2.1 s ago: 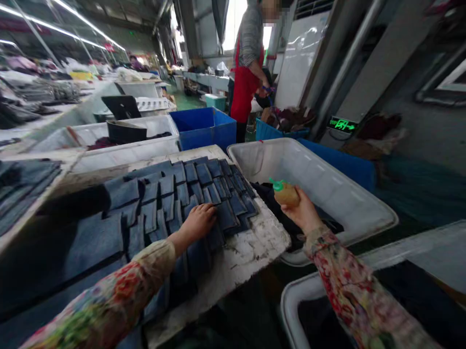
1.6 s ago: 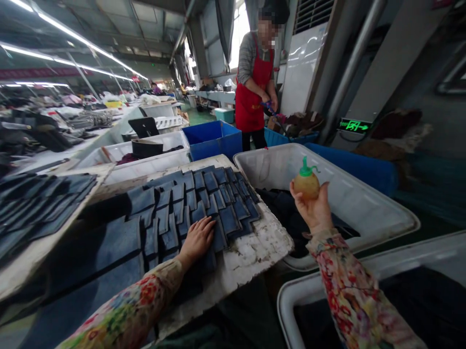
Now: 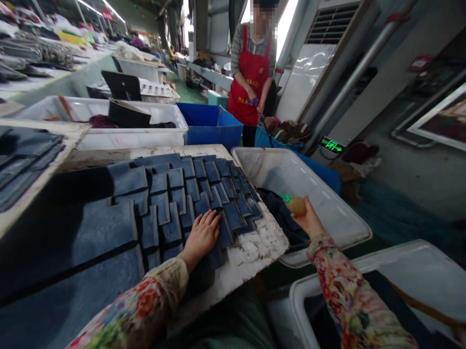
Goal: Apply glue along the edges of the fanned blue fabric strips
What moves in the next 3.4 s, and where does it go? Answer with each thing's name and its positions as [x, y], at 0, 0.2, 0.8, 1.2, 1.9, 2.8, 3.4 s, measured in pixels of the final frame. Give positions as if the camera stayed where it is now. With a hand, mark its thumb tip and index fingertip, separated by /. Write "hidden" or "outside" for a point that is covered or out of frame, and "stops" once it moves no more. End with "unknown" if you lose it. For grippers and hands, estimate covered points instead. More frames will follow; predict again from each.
glue squeeze bottle with green nozzle: [295, 205] [284, 206] [273, 200] [272, 207] [278, 209] [310, 206] [319, 208]
left hand: [217, 227]/[221, 217] [217, 227]/[221, 216] [216, 227]/[220, 217] [216, 226]/[220, 217] [216, 226]/[219, 217] [288, 228]/[280, 227] unknown
right hand: [304, 198]/[296, 200] [292, 198]/[286, 202] [279, 193]/[279, 189] [279, 202]/[278, 195] [288, 202]/[285, 200] [325, 205]/[315, 200] [337, 206]/[325, 200]

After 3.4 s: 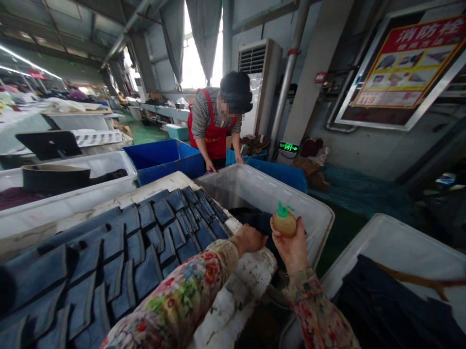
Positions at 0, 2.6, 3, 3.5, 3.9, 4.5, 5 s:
glue squeeze bottle with green nozzle: [284, 223] [268, 224] [272, 223] [299, 221] [303, 221] [282, 219] [234, 219]
right hand: [298, 216]/[286, 212] [281, 216]/[272, 218] [282, 216]/[273, 216] [313, 225]/[302, 219] [317, 227]/[304, 220] [296, 217]/[284, 214] [239, 211]/[238, 209]

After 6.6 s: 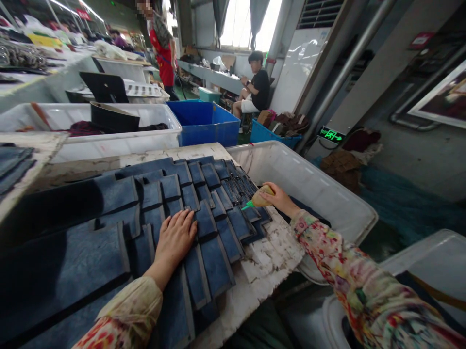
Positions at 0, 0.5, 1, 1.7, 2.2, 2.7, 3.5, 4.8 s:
glue squeeze bottle with green nozzle: [261, 197] [261, 198] [263, 194] [248, 192] [244, 186] [238, 177] [232, 169] [224, 159]
right hand: [260, 194]/[262, 187] [261, 193]/[262, 189] [266, 190]/[265, 184] [248, 192]/[251, 181] [243, 186]/[245, 176] [237, 179]/[239, 169] [231, 170]/[234, 160] [221, 156]/[227, 150]

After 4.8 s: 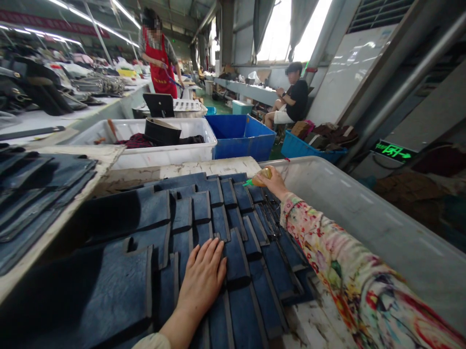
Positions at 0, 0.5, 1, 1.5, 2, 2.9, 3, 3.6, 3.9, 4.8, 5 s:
glue squeeze bottle with green nozzle: [261, 178] [264, 185] [270, 194] [274, 201] [283, 215] [273, 212] [270, 208] [280, 225] [280, 223] [292, 249] [302, 267]
right hand: [258, 176]/[264, 169] [261, 179]/[266, 175] [268, 190]/[272, 184] [270, 197]/[272, 190] [282, 211]/[280, 205] [271, 210]/[271, 199] [268, 207]/[269, 195] [276, 217]/[275, 212] [279, 217]/[278, 211] [291, 245]/[286, 232] [297, 259]/[290, 245]

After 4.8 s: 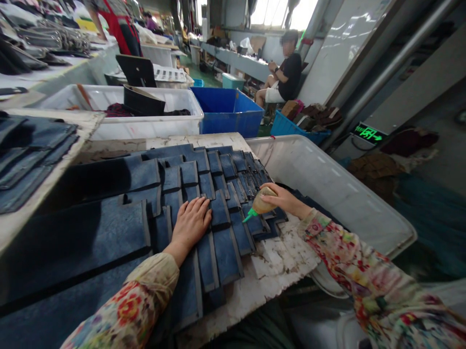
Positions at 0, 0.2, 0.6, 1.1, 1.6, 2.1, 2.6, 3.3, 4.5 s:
glue squeeze bottle with green nozzle: [263, 202] [269, 213] [273, 221] [269, 218] [265, 211] [260, 197] [252, 182] [251, 179] [241, 173]
right hand: [262, 198]/[260, 191] [265, 206]/[262, 200] [272, 217]/[268, 207] [269, 217]/[265, 203] [266, 212]/[263, 197] [262, 199]/[262, 184] [252, 182]/[254, 171] [248, 176]/[249, 170] [240, 175]/[241, 162]

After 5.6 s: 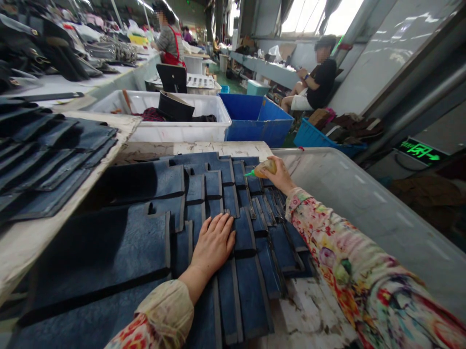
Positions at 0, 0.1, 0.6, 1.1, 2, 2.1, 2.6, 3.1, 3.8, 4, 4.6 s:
glue squeeze bottle with green nozzle: [264, 170] [263, 168] [260, 159] [261, 162] [260, 165] [260, 163] [264, 176] [266, 181] [275, 200] [277, 202] [269, 199]
right hand: [262, 171]/[267, 158] [261, 169]/[266, 157] [257, 159]/[263, 149] [258, 159]/[264, 151] [258, 161]/[264, 155] [258, 160]/[264, 153] [263, 172]/[267, 165] [265, 178]/[268, 171] [272, 194]/[271, 188] [275, 195]/[273, 189] [268, 194]/[267, 187]

